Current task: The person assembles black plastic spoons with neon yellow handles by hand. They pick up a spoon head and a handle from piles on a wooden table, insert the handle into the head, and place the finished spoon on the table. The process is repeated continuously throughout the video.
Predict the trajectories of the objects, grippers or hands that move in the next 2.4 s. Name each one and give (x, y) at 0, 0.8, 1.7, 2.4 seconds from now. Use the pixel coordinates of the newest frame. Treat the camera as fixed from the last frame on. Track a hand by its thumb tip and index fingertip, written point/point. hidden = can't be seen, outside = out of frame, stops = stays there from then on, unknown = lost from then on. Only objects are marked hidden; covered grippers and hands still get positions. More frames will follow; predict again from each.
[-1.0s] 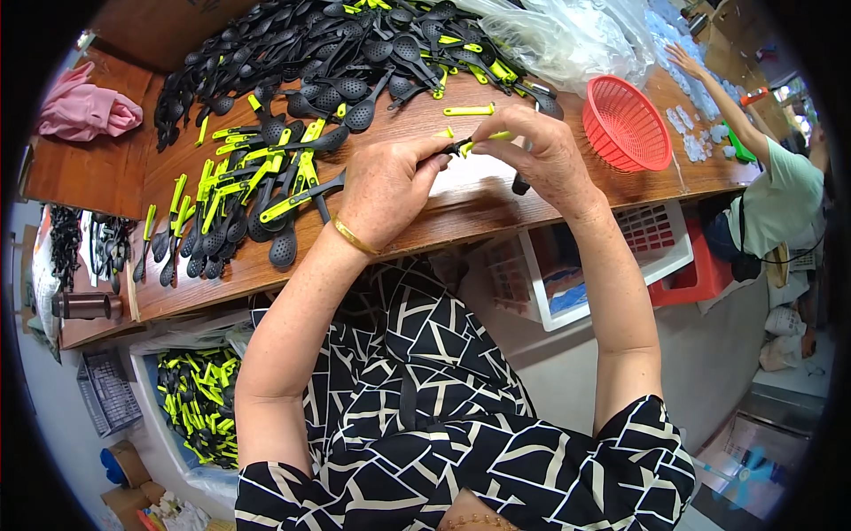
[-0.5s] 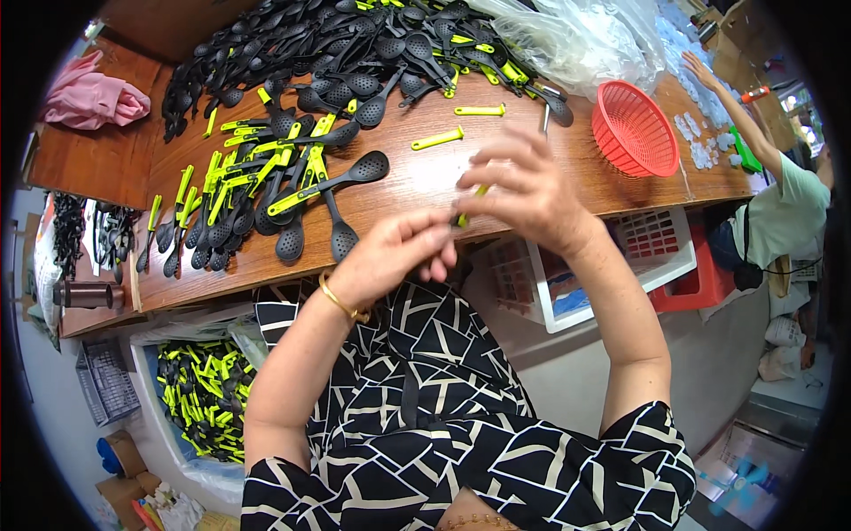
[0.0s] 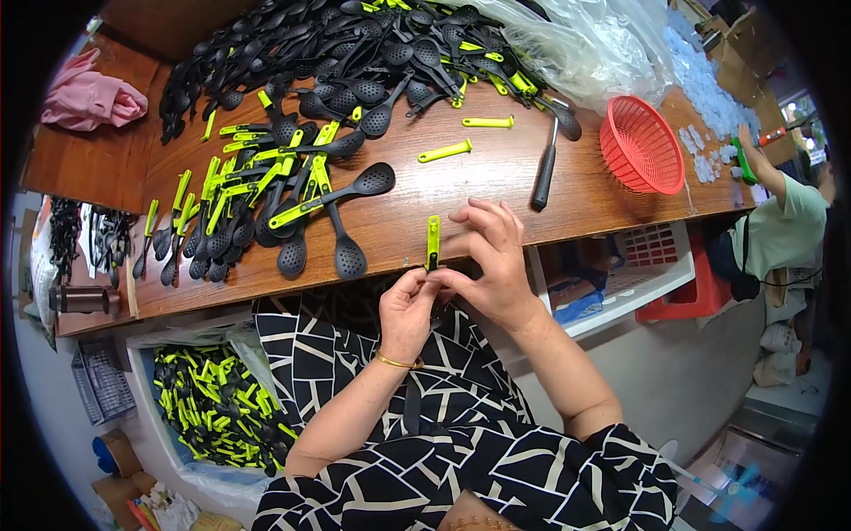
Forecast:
black spoon with yellow handle: (432, 259) (334, 186) (342, 165) (342, 165)
black slotted spoon head: hidden (431, 101) (438, 140) (433, 140)
neon yellow handle: (444, 151) (444, 151) (468, 193) (460, 186)
left hand: (437, 277)/(444, 273) (352, 208)/(385, 196) (461, 194)/(464, 174) (432, 146)/(438, 117)
right hand: (434, 276)/(446, 247) (449, 92)/(451, 79) (491, 144)/(497, 136) (464, 186)/(474, 172)

